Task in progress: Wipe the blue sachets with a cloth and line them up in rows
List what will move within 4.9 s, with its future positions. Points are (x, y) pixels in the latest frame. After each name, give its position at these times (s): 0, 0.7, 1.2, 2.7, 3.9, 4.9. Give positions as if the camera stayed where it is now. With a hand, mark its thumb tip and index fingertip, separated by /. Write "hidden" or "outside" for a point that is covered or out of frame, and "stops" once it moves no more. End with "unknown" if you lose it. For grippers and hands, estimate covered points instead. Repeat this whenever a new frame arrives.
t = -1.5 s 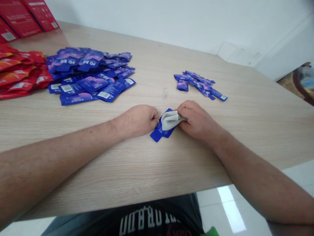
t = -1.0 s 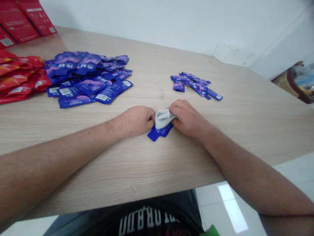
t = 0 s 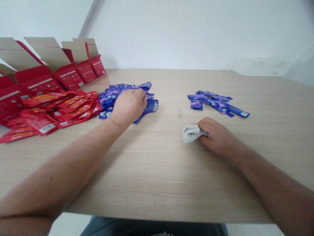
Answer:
white folded cloth: (191, 133) (191, 131) (191, 109) (192, 142) (194, 138) (182, 138)
blue sachet: (197, 104) (197, 104) hidden (179, 136) (179, 142) (178, 144)
left hand: (144, 98)/(143, 101) (160, 124)/(157, 126) (174, 142)/(173, 142) (180, 142)/(172, 133) (172, 138)/(170, 141) (172, 140)/(170, 143)
right hand: (200, 136)/(198, 134) (199, 134)/(196, 133) (194, 112)/(193, 106) (199, 147)/(190, 144) (201, 139)/(194, 135) (190, 138)/(183, 137)

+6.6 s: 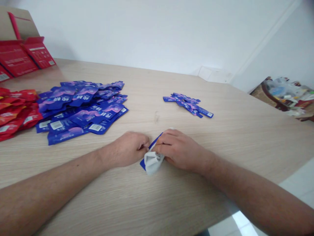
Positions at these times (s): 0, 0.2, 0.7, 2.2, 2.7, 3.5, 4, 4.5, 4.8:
white folded cloth: (153, 161) (157, 145) (152, 162) (154, 154) (155, 148) (154, 157) (176, 116) (173, 119) (172, 122)
blue sachet: (152, 149) (154, 155) (150, 153) (153, 149) (154, 149) (154, 144) (147, 119) (155, 141) (155, 144)
left hand: (145, 148)/(146, 152) (144, 148)/(145, 153) (144, 148)/(145, 153) (144, 148)/(144, 153) (144, 147)/(143, 153) (145, 148)/(144, 152) (140, 129)/(136, 134) (149, 145)/(142, 138) (149, 153)/(140, 145)
right hand: (162, 150)/(155, 149) (165, 145)/(160, 144) (162, 153)/(156, 151) (162, 148)/(157, 146) (162, 146)/(157, 144) (161, 149)/(155, 148) (178, 120)/(176, 116) (176, 123)/(174, 119) (175, 126)/(173, 123)

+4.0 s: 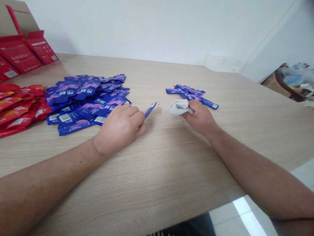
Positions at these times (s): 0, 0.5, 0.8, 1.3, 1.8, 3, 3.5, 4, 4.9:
white folded cloth: (179, 108) (177, 111) (175, 114) (170, 121) (158, 141) (152, 146) (157, 139) (152, 145) (148, 152)
blue sachet: (149, 111) (158, 133) (158, 136) (157, 139) (152, 140) (153, 137) (153, 141) (150, 144) (153, 134)
left hand: (143, 120)/(139, 126) (152, 136)/(145, 130) (152, 144)/(143, 136) (146, 135)/(144, 138) (146, 134)/(145, 138) (146, 134)/(146, 138) (146, 135)/(147, 138) stops
right hand: (181, 111)/(179, 107) (179, 115)/(177, 110) (178, 117)/(176, 114) (177, 124)/(173, 121) (171, 136)/(160, 136) (161, 140)/(157, 139) (165, 136)/(160, 133) (164, 139)/(158, 138) (157, 144)/(152, 143)

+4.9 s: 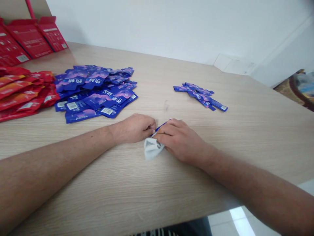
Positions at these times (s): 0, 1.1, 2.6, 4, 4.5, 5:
white folded cloth: (153, 148) (158, 141) (150, 153) (183, 112) (179, 114) (207, 97)
blue sachet: (158, 130) (159, 130) (149, 139) (153, 119) hidden hidden
left hand: (153, 131)/(153, 133) (153, 131)/(152, 133) (153, 132)/(152, 133) (142, 114)/(141, 117) unknown
right hand: (162, 141)/(156, 139) (166, 136)/(160, 136) (160, 146)/(155, 143) (185, 115)/(184, 112) (183, 118)/(180, 114) (207, 101)/(207, 93)

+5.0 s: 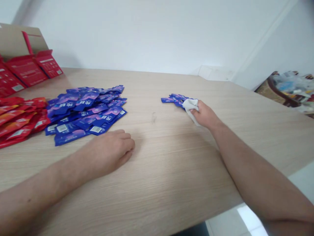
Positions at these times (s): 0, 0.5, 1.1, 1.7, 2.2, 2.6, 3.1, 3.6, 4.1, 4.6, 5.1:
white folded cloth: (191, 106) (186, 105) (161, 142) (168, 177) (185, 155) (173, 167) (164, 148) (154, 147) (147, 148) (138, 169) (149, 162)
blue sachet: hidden hidden (150, 153) (134, 133) (129, 164) (130, 168) (146, 160) (149, 158) (147, 167) (148, 172) (147, 163)
blue sachet: hidden hidden (157, 153) (158, 152) (160, 152) (165, 139) (167, 127) stops
right hand: (191, 109)/(191, 103) (185, 106)/(186, 103) (161, 149)/(160, 142) (179, 179)/(162, 164) (187, 162)/(176, 149) (180, 170)/(165, 158) (170, 151)/(166, 144) (158, 151)/(157, 148) (155, 153)/(153, 149) (153, 158)/(144, 160) (155, 159)/(148, 159)

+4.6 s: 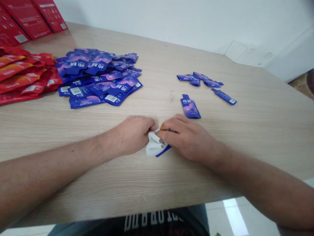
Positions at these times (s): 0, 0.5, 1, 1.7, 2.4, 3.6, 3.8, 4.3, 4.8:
white folded cloth: (156, 144) (166, 139) (160, 143) (161, 149) (159, 149) (166, 138) (172, 133) (155, 152) (165, 136)
blue sachet: (163, 148) (163, 139) (164, 146) (159, 135) (161, 133) (162, 144) (164, 141) (158, 133) (162, 143)
right hand: (172, 136)/(162, 137) (173, 137)/(165, 136) (173, 134)/(165, 133) (178, 136)/(167, 135) (175, 135)/(167, 135) (181, 132)/(175, 131) (180, 134)/(175, 133) (168, 142)/(163, 140) (173, 136)/(167, 135)

